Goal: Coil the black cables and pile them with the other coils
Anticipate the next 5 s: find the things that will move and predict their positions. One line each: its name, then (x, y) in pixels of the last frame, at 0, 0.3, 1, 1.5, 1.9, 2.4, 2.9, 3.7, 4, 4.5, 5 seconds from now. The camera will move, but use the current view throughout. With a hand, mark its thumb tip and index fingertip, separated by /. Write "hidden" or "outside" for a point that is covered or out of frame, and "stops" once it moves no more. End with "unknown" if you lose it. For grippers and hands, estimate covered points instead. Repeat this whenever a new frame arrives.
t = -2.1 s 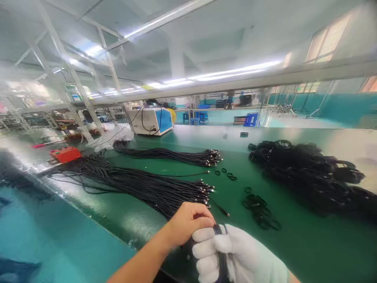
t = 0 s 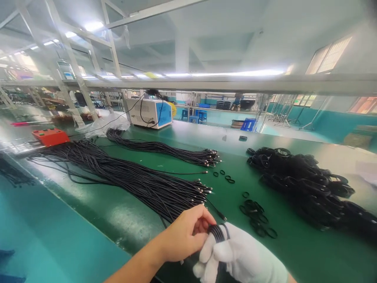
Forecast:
black cable: (219, 236) (224, 242) (231, 254) (227, 268) (221, 245) (226, 234) (224, 235) (253, 217) (285, 207) (274, 202) (265, 215)
black rubber band: hidden hidden hidden hidden hidden hidden hidden hidden hidden (244, 197) (237, 206)
left hand: (209, 236)/(214, 228) (210, 239)/(216, 236) (217, 243)/(233, 235) (215, 245)/(236, 248) (210, 231)/(228, 236) (214, 222)/(223, 217) (217, 222)/(216, 221) (210, 208)/(209, 210) (233, 207)/(236, 210) (245, 195)/(242, 200) (233, 201)/(232, 210)
right hand: (219, 250)/(203, 256) (223, 265)/(217, 282) (231, 277)/(212, 266) unknown

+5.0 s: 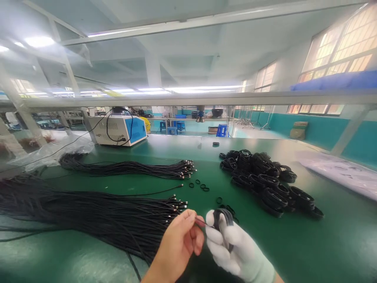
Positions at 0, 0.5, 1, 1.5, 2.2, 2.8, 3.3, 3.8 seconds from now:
black cable: (224, 225) (216, 226) (202, 243) (221, 233) (207, 230) (200, 234) stops
black rubber band: (201, 222) (195, 240) (205, 266) (204, 235) hidden hidden hidden hidden
left hand: (197, 218)/(198, 228) (191, 266)/(199, 234) (200, 275)/(199, 245) (196, 241)/(198, 235) (197, 229)/(204, 220) (189, 226)/(202, 217) (191, 222)/(201, 210) (192, 225)/(202, 215)
right hand: (226, 229)/(210, 223) (204, 245)/(200, 217) (198, 258)/(196, 216) (224, 262)/(209, 230) (201, 243)/(198, 215) (200, 255)/(190, 226) (198, 261)/(190, 226) (202, 229)/(191, 231)

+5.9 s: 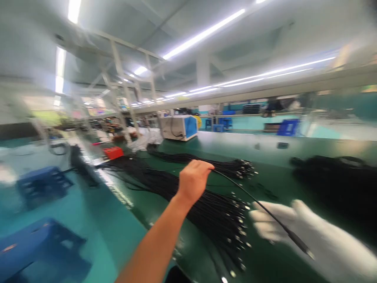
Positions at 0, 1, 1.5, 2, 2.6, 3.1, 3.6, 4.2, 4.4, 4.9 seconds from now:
black cable: (236, 185) (346, 233) (288, 255) (318, 251) (293, 270) (290, 241) (292, 245) (283, 279) (277, 268) (279, 238)
left hand: (207, 170)/(212, 169) (245, 227)/(247, 229) (266, 222)/(269, 230) unknown
right hand: (288, 202)/(258, 209) (357, 203)/(337, 195) (293, 246)/(262, 240) (316, 227)/(291, 219) (305, 276)/(274, 261) (289, 226)/(273, 217) (307, 232)/(288, 224) (289, 272)/(272, 265) (286, 265)/(271, 252) (277, 217)/(262, 207)

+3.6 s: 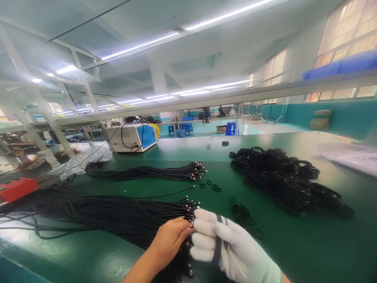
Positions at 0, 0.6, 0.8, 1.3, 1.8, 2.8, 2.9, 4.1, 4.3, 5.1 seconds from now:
black cable: (219, 240) (208, 282) (206, 271) (213, 235) (198, 270) (201, 279) (200, 272) (204, 277) (200, 280) (208, 247)
left hand: (193, 230)/(195, 242) (197, 253)/(200, 251) (197, 241)/(202, 250) (193, 266)/(200, 274) (195, 264)/(190, 254) (195, 250)/(196, 251) (190, 246)/(195, 249) (198, 273)/(212, 262) (192, 255)/(206, 256) (198, 238)/(204, 221)
right hand: (217, 228)/(210, 223) (205, 276)/(199, 273) (202, 270)/(199, 258) (208, 217)/(200, 210) (193, 264)/(186, 260) (197, 263)/(183, 272) (196, 262)/(182, 275) unknown

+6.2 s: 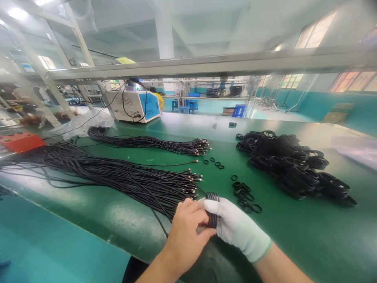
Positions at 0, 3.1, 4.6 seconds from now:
left hand: (210, 232)/(206, 235) (220, 237)/(220, 209) (205, 196)/(219, 185)
right hand: (206, 201)/(202, 209) (207, 226)/(206, 191) (220, 211)/(205, 200)

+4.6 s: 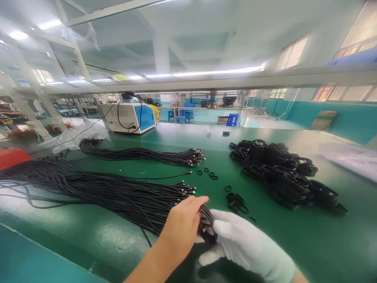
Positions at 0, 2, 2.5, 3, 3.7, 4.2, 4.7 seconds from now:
black cable: hidden hidden (166, 182) (196, 204) (213, 197) (210, 236) (221, 224)
left hand: (197, 212)/(211, 200) (187, 229)/(192, 222) (164, 179)/(163, 174) (178, 193)/(188, 195) (191, 207)/(194, 212) (199, 215)/(198, 221) (195, 212)/(198, 222)

